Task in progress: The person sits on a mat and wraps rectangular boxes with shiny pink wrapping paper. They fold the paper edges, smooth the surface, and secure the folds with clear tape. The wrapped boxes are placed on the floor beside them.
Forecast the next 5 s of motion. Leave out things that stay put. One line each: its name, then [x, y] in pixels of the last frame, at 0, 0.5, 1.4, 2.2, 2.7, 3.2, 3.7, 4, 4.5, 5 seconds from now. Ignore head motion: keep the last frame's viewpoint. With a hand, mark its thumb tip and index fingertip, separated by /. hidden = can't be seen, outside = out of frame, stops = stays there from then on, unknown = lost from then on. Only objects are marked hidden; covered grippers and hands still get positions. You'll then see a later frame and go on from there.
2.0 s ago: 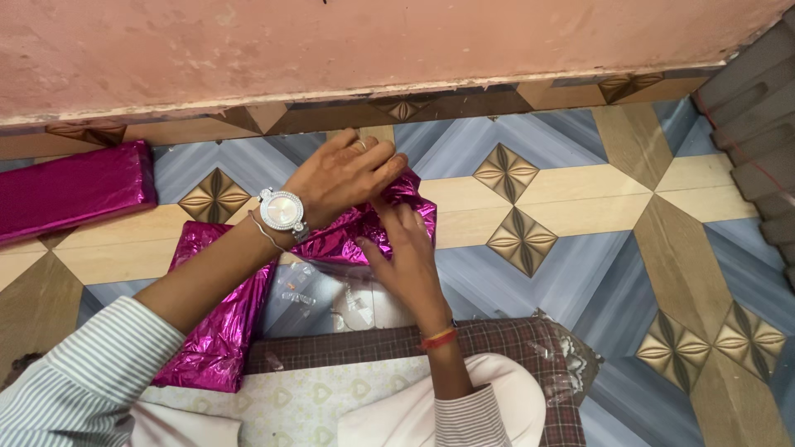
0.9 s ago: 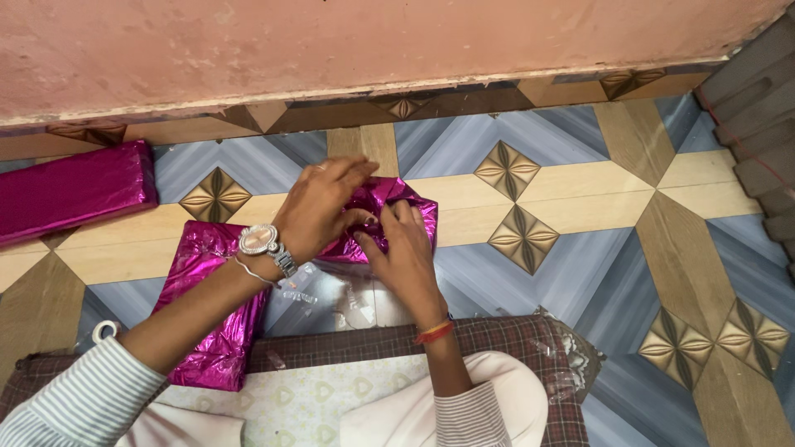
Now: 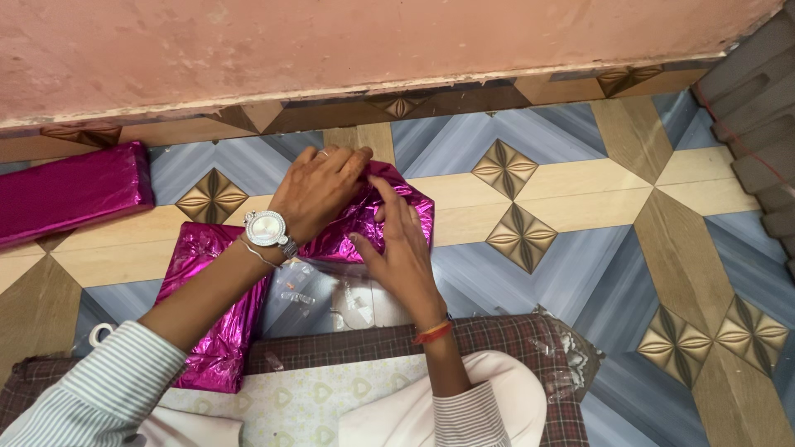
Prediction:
tall box wrapped in pink foil: [368, 217] [366, 219] [352, 244] stops
left hand: [355, 183]/[366, 151] [358, 192]/[365, 149] [359, 233]/[349, 204] [347, 234]/[348, 217] [364, 235]/[367, 212] [362, 231]/[363, 206] [365, 233]/[371, 210] [365, 240]/[375, 227] [352, 265]/[373, 245] [353, 266]/[368, 250]
right hand: [352, 239]/[377, 178] [348, 244]/[364, 179] [376, 232]/[385, 219] [389, 224]/[388, 225] [381, 227]/[385, 220] [410, 218]/[411, 210] [391, 229]/[394, 213] [395, 231]/[396, 215] [400, 233]/[400, 226] [409, 223]/[406, 214]

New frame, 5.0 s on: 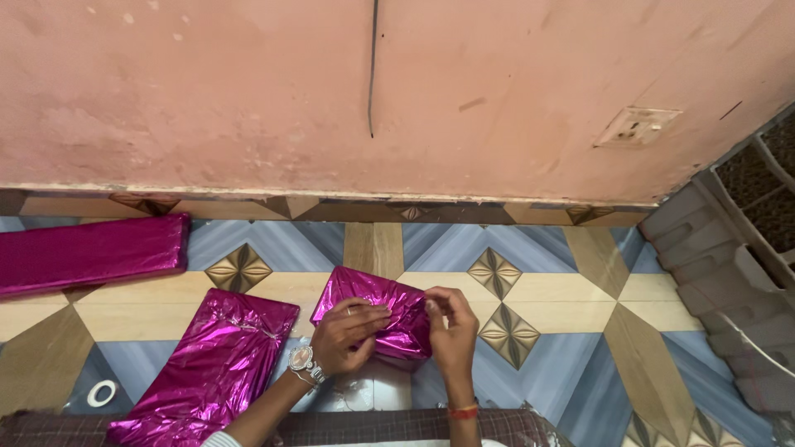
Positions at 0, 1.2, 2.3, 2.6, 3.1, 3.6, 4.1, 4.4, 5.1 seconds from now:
left hand: [373, 334]/[389, 320] [373, 331]/[377, 297] [361, 337]/[377, 318] [362, 346]/[371, 327] [378, 334]/[379, 303] [380, 323]/[395, 293] [378, 325]/[393, 300] stops
right hand: [429, 300]/[428, 291] [404, 320]/[406, 297] [400, 321]/[395, 306] [404, 321]/[399, 314] [426, 305]/[436, 286] [414, 307]/[418, 293] [409, 311]/[410, 296] [411, 305]/[429, 284] [406, 311]/[408, 298]

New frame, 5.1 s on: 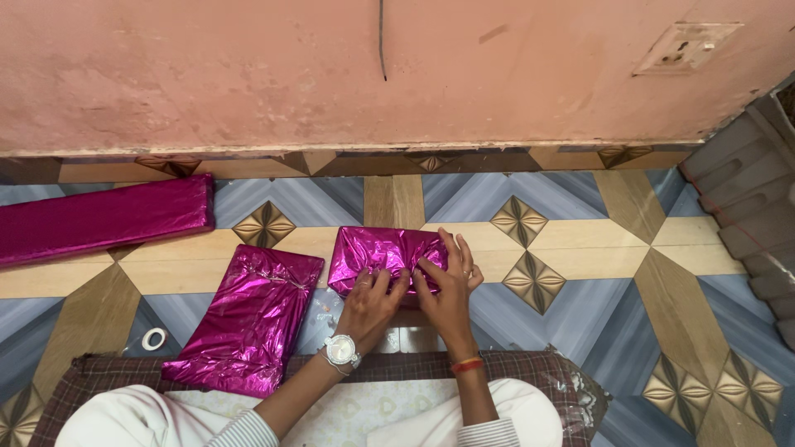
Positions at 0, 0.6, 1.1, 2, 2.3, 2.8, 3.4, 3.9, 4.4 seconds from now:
tall box wrapped in pink foil: [390, 267] [390, 263] [395, 262] [396, 262] [398, 262] [393, 266] [396, 261] [406, 246] [429, 231]
left hand: [385, 295]/[403, 267] [383, 302]/[404, 269] [390, 301]/[380, 280] [367, 281]/[371, 272] [368, 284]/[373, 274] [389, 303]/[389, 278] [387, 306]/[394, 275] [321, 346]/[320, 324] [328, 352]/[331, 340]
right hand: [415, 275]/[417, 261] [414, 277]/[412, 267] [410, 274]/[414, 263] [419, 274]/[422, 265] [421, 275]/[421, 269] [417, 270]/[420, 255] [400, 293]/[396, 255] [403, 271]/[409, 245] [446, 249]/[455, 229]

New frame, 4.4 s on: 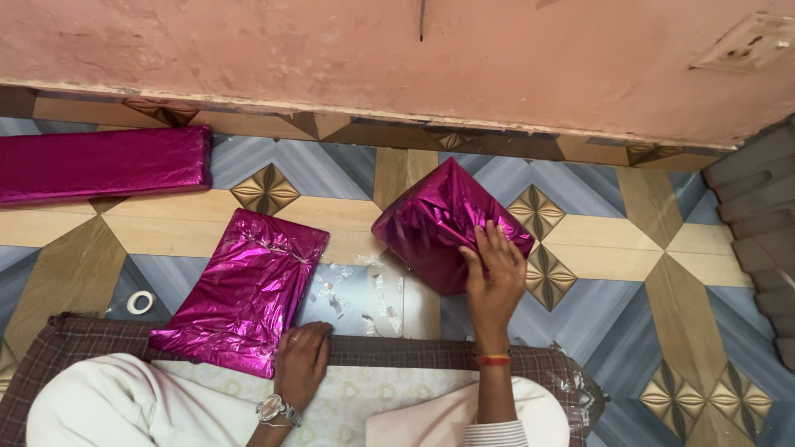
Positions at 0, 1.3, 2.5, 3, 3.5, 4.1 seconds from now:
left hand: [325, 340]/[328, 327] [322, 335]/[327, 327] [315, 272]/[309, 259] [319, 271]/[313, 257] stops
right hand: [465, 248]/[478, 227] [483, 241]/[500, 223] [451, 258]/[458, 236] [447, 255]/[455, 232] stops

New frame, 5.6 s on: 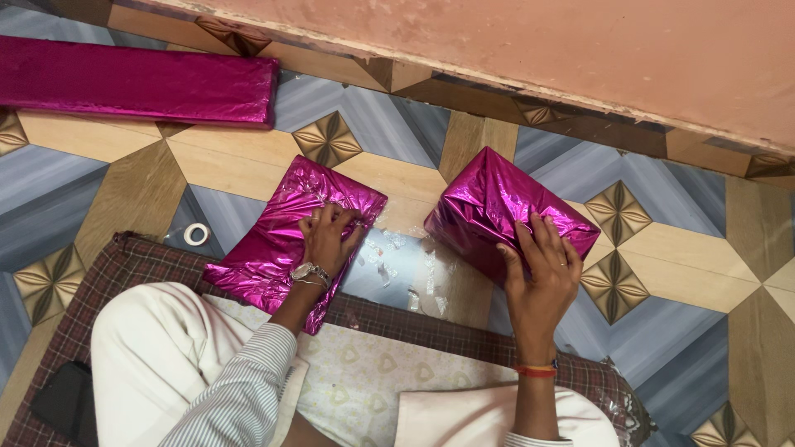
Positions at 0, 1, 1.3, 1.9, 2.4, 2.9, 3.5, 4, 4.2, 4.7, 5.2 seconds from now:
left hand: [361, 232]/[359, 217] [358, 230]/[357, 215] [357, 232]/[356, 217] [357, 230]/[356, 215] [357, 231]/[356, 216] [356, 230]/[355, 215] [356, 230]/[355, 219] [355, 230]/[353, 216] [355, 229]/[352, 219] [353, 225]/[357, 214] [349, 213]/[348, 212]

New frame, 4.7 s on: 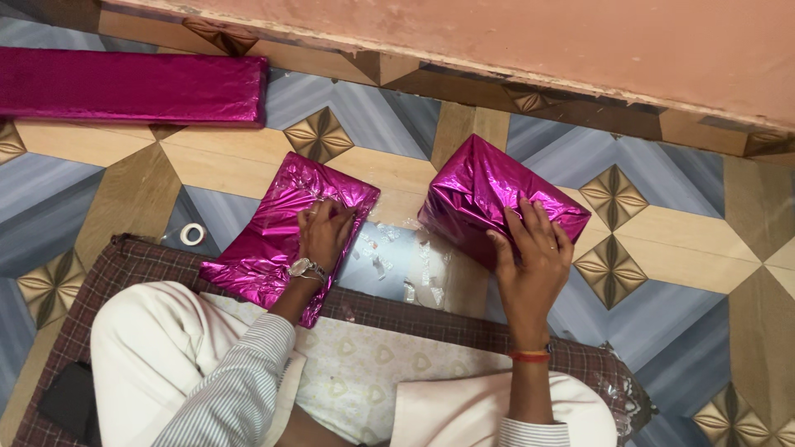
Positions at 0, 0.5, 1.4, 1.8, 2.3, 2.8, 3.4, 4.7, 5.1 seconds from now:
tall box wrapped in pink foil: [499, 205] [502, 206] [501, 204] [501, 205] [496, 207] [489, 204] stops
flat crinkled pink foil parcel: [292, 238] [289, 235] [295, 238] [293, 235] [288, 243] [274, 254] stops
piece of clear tape: hidden [350, 211] [356, 213] [355, 208] [338, 266] [372, 272] [464, 221] [473, 216] [473, 211]
left hand: [351, 220]/[354, 209] [347, 209]/[346, 207] [353, 212]/[354, 206] [351, 211]/[353, 207] [321, 274]/[337, 259] [367, 269]/[375, 267] [456, 223]/[461, 210] [461, 219]/[467, 210] [460, 213]/[466, 204]
right hand: [492, 232]/[509, 208] [490, 233]/[506, 209] [492, 231]/[509, 208] [492, 233]/[509, 211] [489, 237]/[502, 212] [480, 231]/[495, 205] [479, 235]/[485, 211] stops

